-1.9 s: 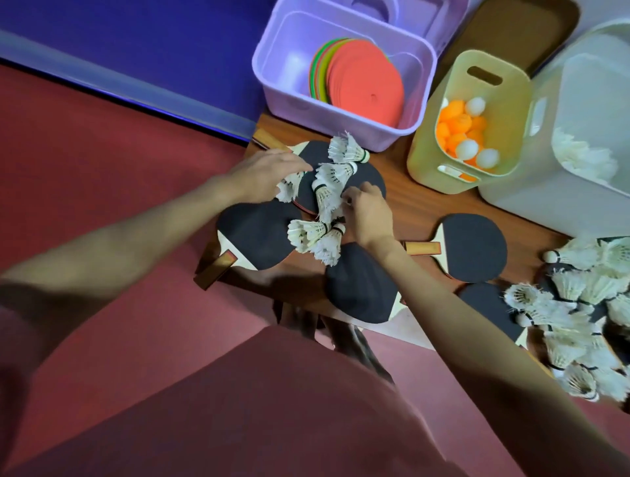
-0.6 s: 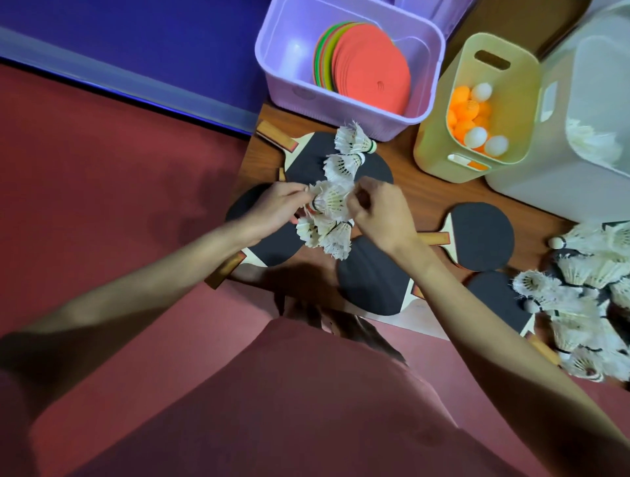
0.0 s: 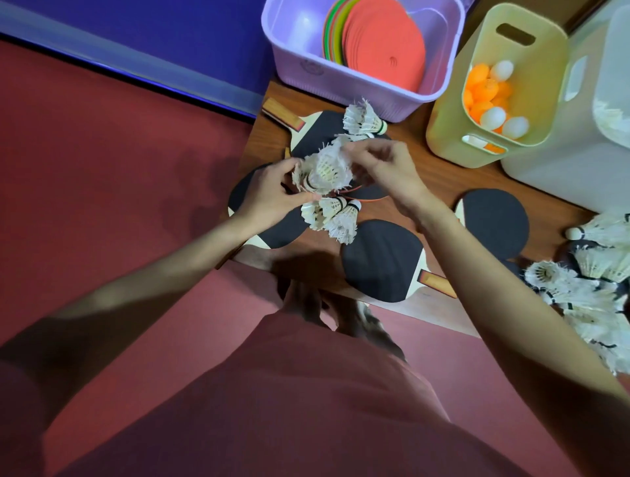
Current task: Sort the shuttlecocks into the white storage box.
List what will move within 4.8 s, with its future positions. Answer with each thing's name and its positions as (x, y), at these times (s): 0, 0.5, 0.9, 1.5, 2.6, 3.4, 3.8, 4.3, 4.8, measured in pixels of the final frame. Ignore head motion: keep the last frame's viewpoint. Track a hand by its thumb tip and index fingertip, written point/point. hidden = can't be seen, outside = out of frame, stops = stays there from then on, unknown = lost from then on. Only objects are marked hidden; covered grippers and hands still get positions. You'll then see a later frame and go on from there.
white feather shuttlecock: (308, 175) (300, 169) (304, 164) (305, 147) (422, 138) outside hidden hidden hidden
white feather shuttlecock: (329, 169) (321, 161) (326, 157) (316, 140) (444, 138) outside hidden hidden hidden
white feather shuttlecock: (346, 148) (365, 155) (368, 144) (330, 131) (453, 138) outside hidden hidden hidden
white feather shuttlecock: (364, 120) (364, 120) (364, 120) (359, 115) (494, 125) outside hidden hidden hidden
left hand: (319, 196)/(312, 175) (316, 189)/(304, 171) (316, 185)/(306, 162) (317, 171)/(306, 154) (424, 165)/(425, 133) outside (568, 156)/(589, 133) (560, 150)/(574, 139) (603, 100)/(612, 94)
right hand: (345, 146)/(344, 160) (381, 162)/(381, 166) (381, 155)/(387, 166) (364, 101)/(361, 111) (536, 140)/(527, 150) outside outside (626, 160)/(618, 153) outside

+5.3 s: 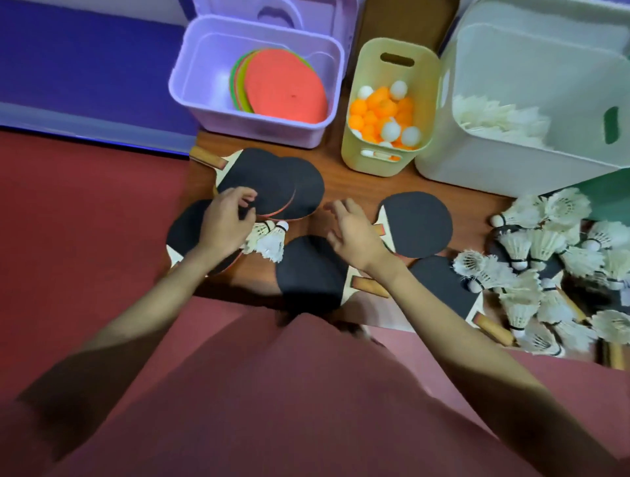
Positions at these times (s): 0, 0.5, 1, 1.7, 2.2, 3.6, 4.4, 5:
white feather shuttlecock: (257, 235) (252, 234) (260, 225) (345, 217) (412, 237) (436, 227) (538, 131) (558, 128)
white feather shuttlecock: (273, 242) (273, 242) (303, 209) (354, 212) (429, 235) (456, 227) (587, 124) (596, 120)
white feather shuttlecock: (470, 264) (470, 264) (470, 264) (470, 264) (467, 262) (466, 224) (611, 118) hidden
white feather shuttlecock: (490, 274) (490, 274) (490, 274) (490, 274) hidden (477, 250) outside outside
left hand: (250, 210)/(254, 196) (249, 259)/(224, 213) (262, 237)/(245, 209) (353, 240)/(345, 190) (429, 259)/(424, 221) (457, 250)/(451, 212) (576, 155)/(576, 106) (572, 146)/(566, 127)
right hand: (331, 233)/(329, 214) (284, 245)/(289, 224) (317, 205)/(317, 212) (384, 209)/(382, 218) (479, 256)/(485, 259) (494, 253)/(494, 254) outside outside

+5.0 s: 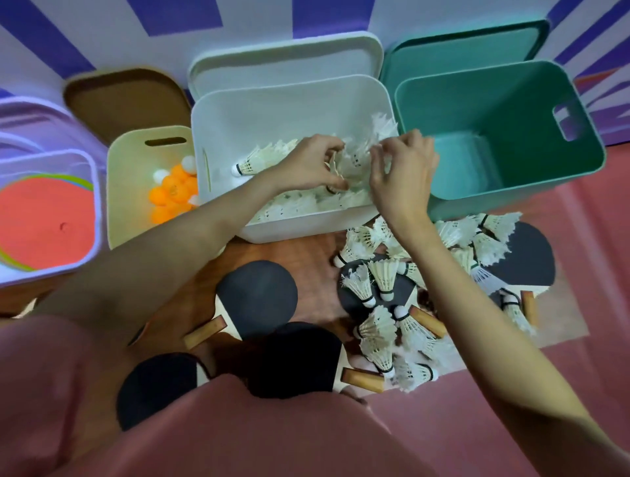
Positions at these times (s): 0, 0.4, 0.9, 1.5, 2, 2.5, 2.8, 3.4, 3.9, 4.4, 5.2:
white feather shuttlecock: (340, 165) (329, 192) hidden hidden hidden hidden hidden hidden hidden hidden hidden
white feather shuttlecock: (353, 160) (341, 190) hidden hidden hidden hidden hidden hidden hidden hidden hidden
white feather shuttlecock: (359, 284) (359, 284) (359, 284) (359, 284) (360, 285) (345, 303) (340, 310) (319, 309) (321, 315) (341, 326) (337, 327)
white feather shuttlecock: (377, 324) (377, 324) (377, 324) (378, 326) (401, 312) (377, 293) (355, 302) (333, 295) (336, 304) (353, 316) (351, 316)
white feather shuttlecock: (380, 355) (380, 355) (380, 355) (380, 355) (380, 355) (380, 355) (380, 355) (372, 352) (385, 313) (371, 312) (369, 312)
white feather shuttlecock: (413, 374) (413, 374) (413, 374) (413, 374) (413, 374) (413, 374) (413, 374) (413, 374) (413, 374) (407, 372) (396, 368)
left hand: (345, 191)/(338, 169) (326, 210)/(330, 188) (326, 202)/(323, 178) (352, 293)/(336, 284) (370, 286)/(349, 280) (350, 323)/(346, 293) (350, 328)/(344, 298) (328, 328)/(318, 304) (328, 333)/(322, 304) (348, 350)/(342, 323) (344, 351)/(338, 326)
right hand: (382, 145)/(381, 153) (378, 183)/(371, 175) (359, 182)/(368, 179) (375, 335)/(387, 319) (410, 325)/(411, 328) (385, 319)/(381, 316) (362, 324)/(362, 322) (376, 356)/(372, 350) (402, 331)/(400, 332) (394, 348)/(399, 337) (414, 381)/(408, 373)

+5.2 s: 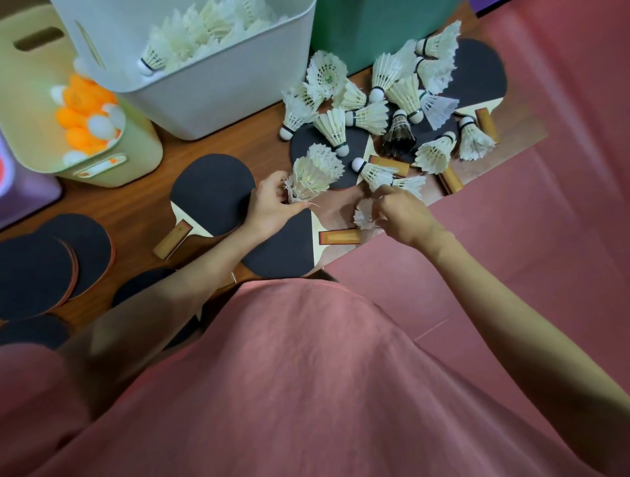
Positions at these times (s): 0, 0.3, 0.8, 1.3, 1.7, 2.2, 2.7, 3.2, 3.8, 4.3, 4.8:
white feather shuttlecock: (296, 187) (262, 168) (198, 100) (135, 14) hidden hidden hidden hidden hidden hidden hidden
white feather shuttlecock: (309, 176) (274, 152) (215, 80) (153, 7) hidden hidden hidden hidden hidden hidden hidden
white feather shuttlecock: (324, 163) (287, 137) (214, 53) outside hidden hidden hidden hidden hidden hidden hidden
white feather shuttlecock: (367, 213) (334, 131) (228, 29) outside hidden hidden hidden hidden hidden hidden hidden
white feather shuttlecock: (296, 113) (296, 113) (296, 113) (296, 113) (296, 113) (296, 113) (296, 113) (295, 110) (298, 143) (309, 164) (312, 172)
white feather shuttlecock: (333, 130) (333, 130) (333, 130) (333, 130) (333, 130) (333, 130) (333, 130) (329, 129) (312, 118) (317, 149) (321, 158)
left hand: (309, 206)/(297, 186) (281, 184)/(263, 158) (219, 120)/(191, 79) (154, 49)/(137, 29) (168, 84)/(152, 65) (160, 54)/(153, 33) (272, 120)/(267, 108) (300, 130)/(280, 116) (307, 159)/(293, 151) (318, 180)/(301, 167) (323, 189)/(306, 176)
right hand: (385, 217)/(379, 214) (352, 143)/(357, 145) (254, 56)/(256, 60) outside (214, 33)/(209, 30) (230, 5)/outside (338, 101)/(325, 84) (341, 121)/(335, 122) (325, 122)/(330, 128) (384, 170)/(365, 152) (370, 193)/(356, 149)

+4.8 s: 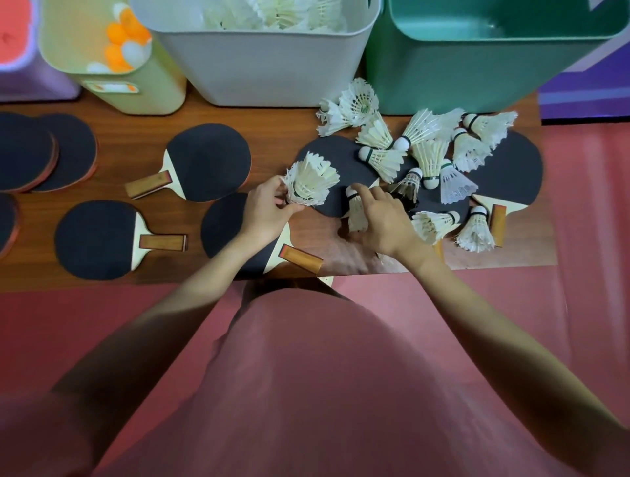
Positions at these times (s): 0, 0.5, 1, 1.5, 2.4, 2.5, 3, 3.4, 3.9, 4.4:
white feather shuttlecock: (301, 185) (288, 182) (315, 191) (318, 201) (272, 168) (261, 151) (235, 9) outside outside hidden
white feather shuttlecock: (316, 176) (303, 173) (327, 186) (332, 194) (291, 162) (281, 146) (261, 4) outside outside hidden
white feather shuttlecock: (356, 210) (350, 172) (343, 179) (349, 182) (312, 155) (302, 140) outside outside outside hidden
white feather shuttlecock: (383, 244) (383, 244) (383, 244) (383, 244) (363, 163) (349, 141) (314, 0) outside outside hidden
left hand: (303, 206)/(294, 186) (288, 199)/(281, 183) (322, 213)/(321, 169) (328, 224)/(318, 185) (287, 192)/(278, 146) (277, 178)/(268, 129) (246, 43)/outside outside (274, 20)/outside (280, 19)/(267, 18)
right hand: (349, 233)/(355, 185) (365, 155)/(342, 160) (353, 149)/(347, 159) (401, 216)/(403, 208) (376, 174)/(378, 158) (368, 152)/(367, 133) (334, 24)/outside outside outside outside

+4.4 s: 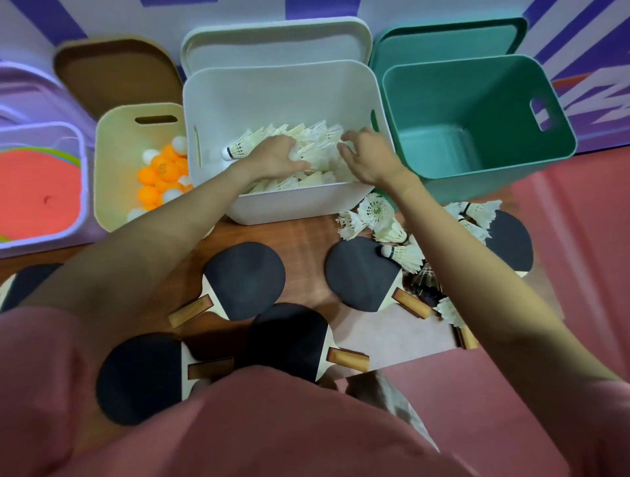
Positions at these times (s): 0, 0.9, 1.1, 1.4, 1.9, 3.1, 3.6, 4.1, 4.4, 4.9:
white feather shuttlecock: (405, 256) (408, 255) (406, 255) (403, 255) (408, 271) (408, 292) (429, 300) (435, 296) (430, 301) (398, 280)
black feather shuttlecock: (424, 282) (431, 280) (429, 280) (444, 280) (442, 268) (425, 288) (442, 292) (452, 291) (446, 294) (414, 273)
white feather shuttlecock: (450, 311) (450, 311) (450, 311) (450, 311) (450, 311) (481, 280) (473, 290) (470, 282) (464, 286) (433, 264)
white feather shuttlecock: (496, 304) (496, 304) (496, 304) (496, 304) (496, 304) (496, 304) (496, 304) (496, 305) (486, 302) (493, 268)
left hand: (309, 164)/(294, 160) (400, 265)/(407, 245) (403, 266)/(406, 247) (396, 260)/(404, 243) (415, 288)/(410, 261) (418, 310)/(412, 284) (439, 316)/(435, 289) (442, 320)/(442, 292) (441, 324)/(434, 293) (407, 302)/(401, 272)
right hand: (342, 142)/(344, 139) (431, 300)/(439, 276) (439, 294)/(439, 281) (464, 276)/(460, 275) (458, 270)/(456, 272) (493, 281)/(506, 295) (482, 290)/(481, 299) (516, 304)/(507, 294) (510, 318)/(499, 303) (530, 268)/(520, 264)

